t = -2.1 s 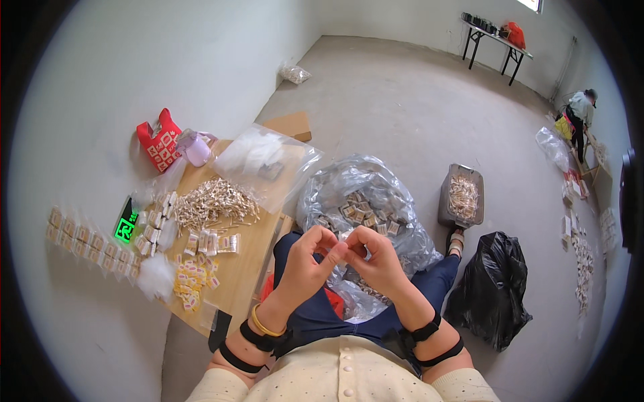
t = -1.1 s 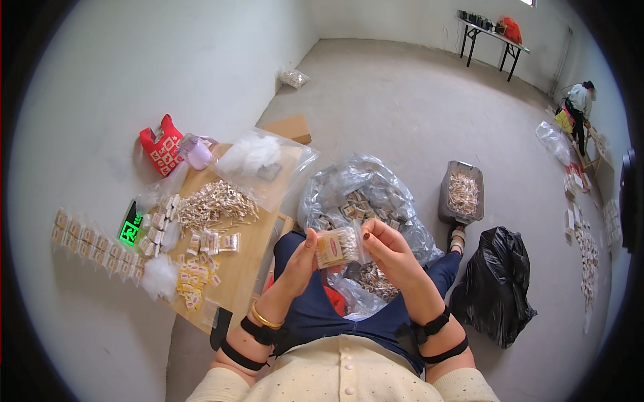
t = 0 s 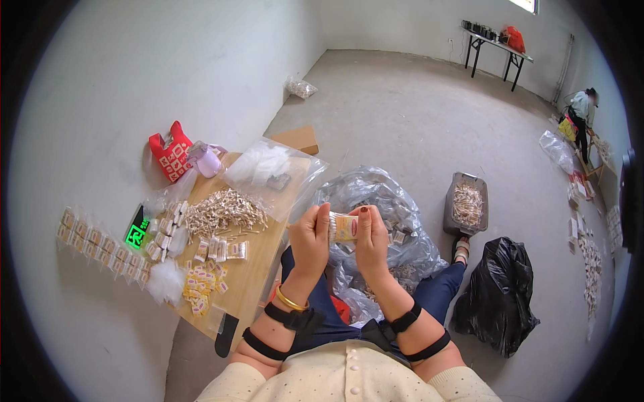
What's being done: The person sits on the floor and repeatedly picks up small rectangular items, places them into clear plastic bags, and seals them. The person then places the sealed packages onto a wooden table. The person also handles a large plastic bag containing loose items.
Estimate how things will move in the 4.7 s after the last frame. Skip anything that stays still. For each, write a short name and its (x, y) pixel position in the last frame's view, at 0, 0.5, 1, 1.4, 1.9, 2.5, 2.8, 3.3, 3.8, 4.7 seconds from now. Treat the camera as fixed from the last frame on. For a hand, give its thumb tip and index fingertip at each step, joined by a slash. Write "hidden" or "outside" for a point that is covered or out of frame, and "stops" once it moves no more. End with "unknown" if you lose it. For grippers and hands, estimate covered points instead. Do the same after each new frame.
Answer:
small clear cotton swab packet: (342, 227) (348, 227) (350, 230) (313, 243) (310, 261) (250, 280) (225, 301) (215, 317) stops
small clear cotton swab packet: (238, 251) (238, 251) (238, 251) (238, 251) (238, 251) (238, 251) (238, 251) (235, 251) (252, 261) (344, 239)
bundle of cotton swabs: hidden (362, 225) (366, 228) (401, 251) hidden hidden hidden hidden hidden hidden
yellow paper label: (345, 227) (355, 227) (353, 231) (314, 241) (313, 259) (260, 278) (251, 292) hidden hidden hidden
left hand: (326, 207)/(320, 228) (328, 209)/(322, 228) (336, 223)/(334, 229) (302, 237)/(300, 244) (301, 257)/(299, 262) (248, 277)/(250, 280) (223, 300)/(227, 303) (237, 321)/(215, 314) (243, 297)/(217, 284) (340, 257)/(335, 256)
right hand: (365, 209)/(353, 219) (375, 206)/(366, 217) (380, 211)/(376, 220) (413, 238)/(412, 244) (341, 256)/(336, 256) (270, 273)/(270, 271) (253, 286)/(258, 288) (249, 260)/(247, 241) (265, 269)/(268, 262) (343, 264)/(350, 260)

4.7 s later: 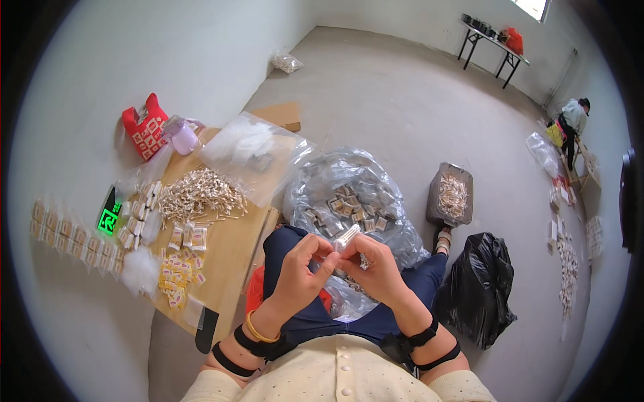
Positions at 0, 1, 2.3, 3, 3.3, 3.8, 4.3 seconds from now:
small clear cotton swab packet: (345, 240) (338, 248) (335, 246) (341, 243) (343, 235) (353, 232) (361, 234)
left hand: (337, 256)/(330, 255) (330, 252)/(340, 241) (318, 243)/(312, 232) (321, 230)/(315, 241) (325, 223)/(319, 227) (332, 215)/(331, 226) (336, 214)/(333, 224)
right hand: (338, 263)/(347, 260) (369, 257)/(369, 255) (365, 246)/(368, 244) (368, 219)/(354, 220) (370, 212)/(355, 216) (379, 212)/(365, 215) (384, 212)/(368, 218)

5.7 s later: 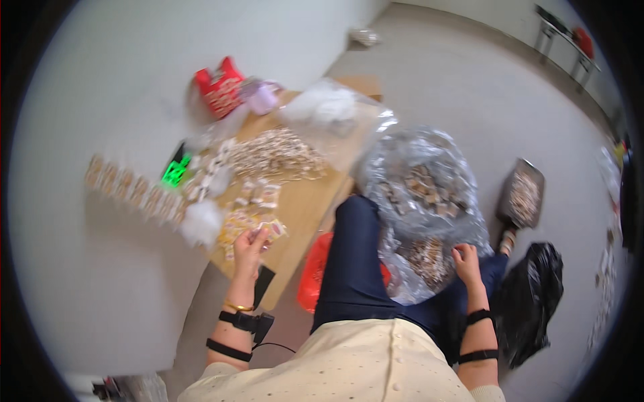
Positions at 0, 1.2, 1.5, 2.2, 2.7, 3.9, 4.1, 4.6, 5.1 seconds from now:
small clear cotton swab packet: (268, 232) (245, 272) (252, 270) stops
small clear cotton swab packet: (245, 193) (245, 193) (245, 193) (252, 179) (358, 215) (427, 236) (431, 233) (425, 227) (433, 226)
yellow paper label: hidden hidden hidden hidden (360, 219) (401, 226) (410, 227) (426, 227) (439, 227)
left hand: (265, 229)/(262, 235) (278, 272)/(257, 257) (258, 230)/(238, 217) (259, 187)/(255, 184) (364, 225)/(363, 205) (405, 249)/(401, 245) (403, 232)/(399, 216) (406, 213)/(418, 205) (425, 235)/(424, 206)
right hand: (454, 251)/(457, 248) (432, 248)/(434, 246) (435, 249)/(437, 248) (428, 230)/(431, 230) (391, 209)/(390, 206) (423, 259)/(429, 253) (445, 247)/(442, 241) (446, 230)/(444, 228) (444, 225)/(441, 221)

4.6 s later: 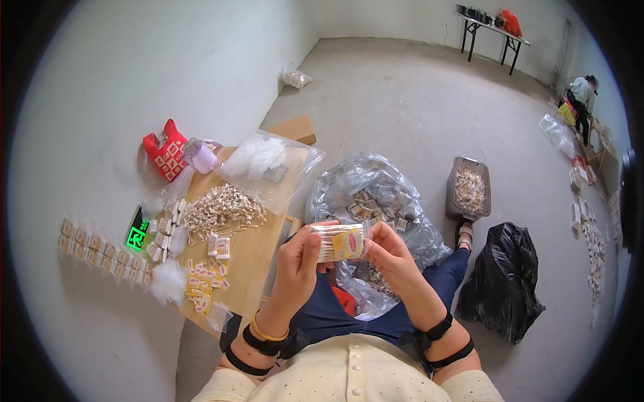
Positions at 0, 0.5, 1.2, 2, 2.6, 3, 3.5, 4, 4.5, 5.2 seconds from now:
small clear cotton swab packet: (338, 242) (341, 239) (333, 231) (338, 225) (349, 230) (344, 225) (342, 228) (339, 228) (326, 229) (218, 301)
bundle of cotton swabs: hidden hidden hidden hidden hidden (361, 223) (357, 228) (344, 230) (353, 227) (376, 225)
yellow paper label: (346, 243) (357, 240) (341, 234) (343, 227) (353, 229) (363, 223) (358, 229) (350, 230) (359, 228) (383, 224)
left hand: (317, 234)/(334, 226) (335, 248)/(336, 226) (316, 214)/(329, 208) (309, 206)/(309, 215) (324, 212)/(324, 221) (312, 210)/(313, 218) (315, 210)/(315, 219) (322, 204)/(316, 214) (301, 214)/(301, 221) (217, 308)/(209, 304)
right hand: (369, 241)/(368, 240) (366, 238)/(363, 235) (355, 217)/(354, 216) (355, 211)/(357, 208) (368, 204)/(360, 213) (381, 200)/(372, 212) (372, 204)/(366, 217) (364, 208)/(359, 227) (374, 205)/(364, 219) (391, 208)/(385, 217)

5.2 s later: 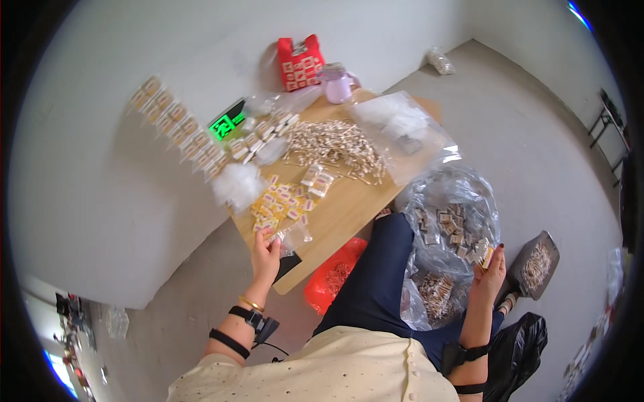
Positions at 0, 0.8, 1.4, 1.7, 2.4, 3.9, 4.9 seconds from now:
small clear cotton swab packet: (292, 237) (284, 246) (284, 250) stops
small clear cotton swab packet: (312, 175) (312, 175) (312, 175) (312, 175) (312, 175) (311, 173) (466, 247)
bundle of cotton swabs: (482, 253) (459, 250) (456, 251) (449, 252) (423, 263) hidden hidden
yellow paper label: (487, 256) (466, 252) (460, 254) (453, 254) (425, 259) hidden hidden
left hand: (281, 240)/(275, 232) (298, 259)/(276, 235) (299, 262)/(279, 233) (313, 244)/(290, 212) (424, 261)/(421, 248) (313, 182)/(299, 167) (430, 230)/(437, 215)
right hand: (502, 248)/(492, 252) (480, 240)/(471, 245) (473, 241)/(466, 244) (467, 241)/(457, 246) (439, 242)/(436, 254) (465, 296)/(466, 297) (455, 264)/(453, 266)

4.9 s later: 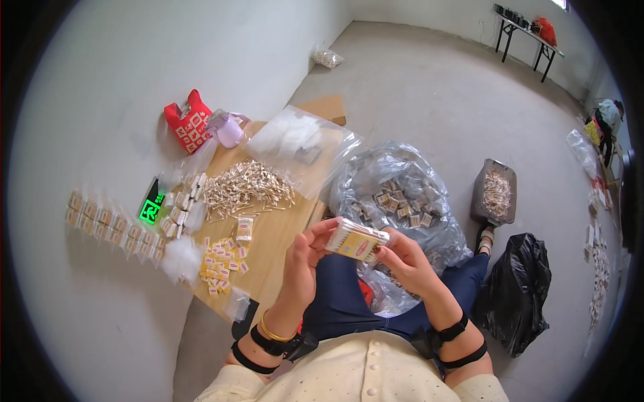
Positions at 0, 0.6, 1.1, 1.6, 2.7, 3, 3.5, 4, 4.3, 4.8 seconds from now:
small clear cotton swab packet: (357, 241) (371, 285) (383, 241) (385, 244) (373, 233) (378, 232) (378, 232) (382, 234) stops
left hand: (325, 238)/(332, 218) (390, 288)/(386, 251) (349, 248)/(329, 223) (368, 258)/(364, 255) (346, 215)/(356, 230) (350, 210)/(345, 231) (348, 209)/(343, 235) (356, 210)/(348, 234) stops
right hand: (376, 252)/(377, 254) (376, 263)/(371, 257) (382, 255)/(387, 254) (373, 270)/(383, 267) (388, 207)/(389, 209) (395, 205)/(384, 215) (401, 203)/(388, 218) (404, 203)/(392, 214) (404, 205)/(392, 217) (419, 203)/(401, 214)

